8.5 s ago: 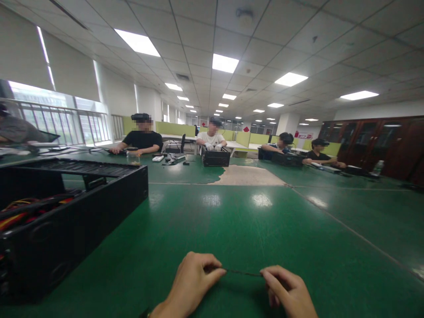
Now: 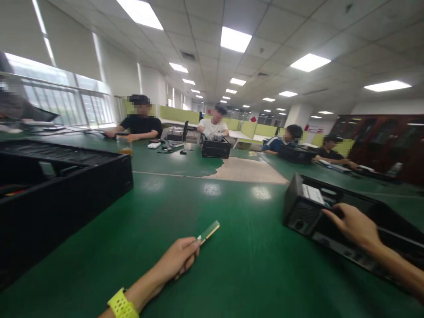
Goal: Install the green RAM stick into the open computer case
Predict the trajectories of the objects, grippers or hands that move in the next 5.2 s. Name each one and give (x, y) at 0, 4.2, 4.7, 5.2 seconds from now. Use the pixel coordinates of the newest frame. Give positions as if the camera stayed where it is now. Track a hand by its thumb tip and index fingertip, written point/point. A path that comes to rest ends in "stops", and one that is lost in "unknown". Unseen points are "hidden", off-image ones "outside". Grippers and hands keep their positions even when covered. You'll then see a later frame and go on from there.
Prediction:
green RAM stick: (208, 233) hidden (244, 310) (247, 304)
open black computer case with fan: (351, 225) outside stops

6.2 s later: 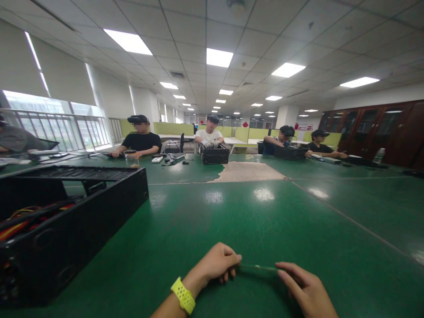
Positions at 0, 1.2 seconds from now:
left hand: (245, 256)/(239, 270) (245, 267)/(241, 274)
right hand: (280, 273)/(274, 270) (287, 264)/(284, 249)

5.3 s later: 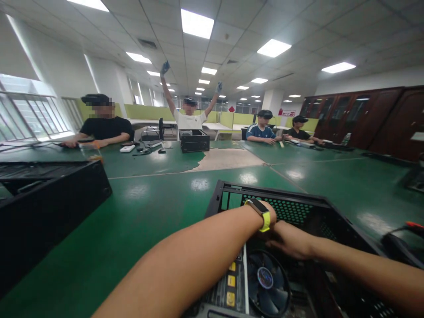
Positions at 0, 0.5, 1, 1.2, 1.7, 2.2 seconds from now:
open black computer case with fan: (285, 261) (285, 261) (285, 261) (285, 261) (285, 261) (253, 238)

